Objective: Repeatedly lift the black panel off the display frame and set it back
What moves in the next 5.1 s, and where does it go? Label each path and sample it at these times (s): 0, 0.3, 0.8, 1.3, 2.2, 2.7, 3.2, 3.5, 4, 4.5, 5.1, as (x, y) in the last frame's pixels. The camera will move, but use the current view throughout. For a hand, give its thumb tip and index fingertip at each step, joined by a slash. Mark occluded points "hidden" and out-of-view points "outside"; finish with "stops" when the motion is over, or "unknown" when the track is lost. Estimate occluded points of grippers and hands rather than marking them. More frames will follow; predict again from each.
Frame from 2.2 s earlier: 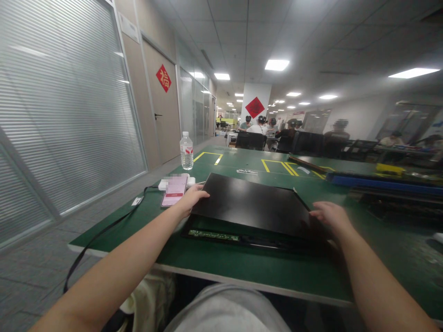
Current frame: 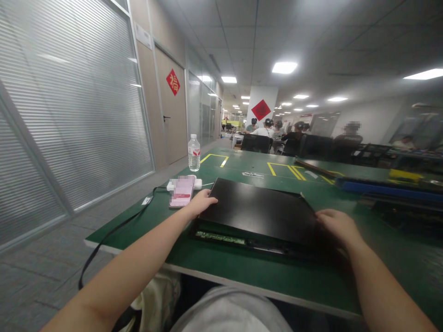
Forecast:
left hand: (218, 202)/(217, 195) (219, 201)/(217, 195) (219, 201)/(216, 194) (220, 201)/(220, 193) (221, 200)/(221, 196) (220, 204)/(216, 205) (219, 206)/(213, 203) (218, 207)/(214, 202) (219, 207)/(214, 202) (220, 207)/(214, 203) (218, 216)/(222, 200)

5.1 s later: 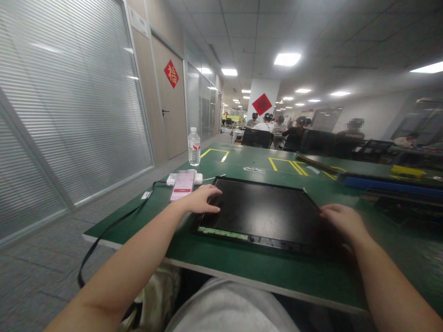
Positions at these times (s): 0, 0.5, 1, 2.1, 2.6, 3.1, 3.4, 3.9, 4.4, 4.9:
left hand: (218, 211)/(222, 195) (215, 226)/(229, 204) (212, 229)/(231, 205) (215, 221)/(229, 204) (209, 199)/(214, 197) (206, 199)/(214, 196) (206, 199)/(214, 194) (211, 197)/(217, 194) stops
right hand: (325, 212)/(321, 211) (313, 214)/(305, 210) (312, 215)/(305, 211) (313, 214)/(306, 210) (322, 218)/(315, 216) unknown

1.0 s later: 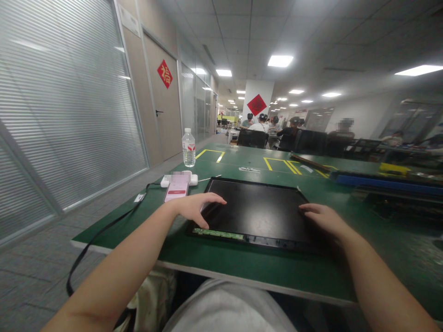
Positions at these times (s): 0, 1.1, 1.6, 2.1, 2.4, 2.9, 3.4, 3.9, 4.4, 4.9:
left hand: (207, 230)/(226, 205) (210, 223)/(224, 205) (204, 200)/(209, 198) (201, 200)/(209, 197) (201, 201)/(209, 195) (206, 198)/(212, 195) (205, 197)/(213, 196) (205, 197)/(213, 195) (203, 198)/(212, 193) (207, 195)/(212, 182)
right hand: (306, 213)/(298, 210) (307, 212)/(299, 209) (315, 215)/(308, 213) unknown

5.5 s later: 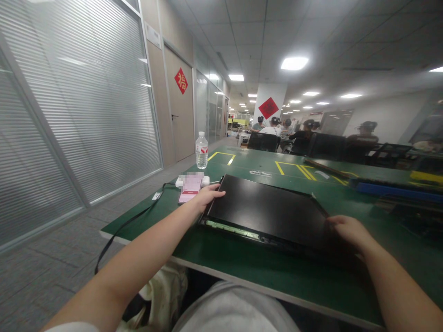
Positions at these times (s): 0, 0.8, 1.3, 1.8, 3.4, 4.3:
flat black panel: (269, 208) (267, 210) (267, 210) (267, 209) (282, 194) (340, 199)
left hand: (227, 194)/(224, 185) (227, 198)/(227, 189) (227, 197)/(227, 189) (226, 196)/(227, 187) (220, 184)/(225, 174) (225, 204)/(228, 196)

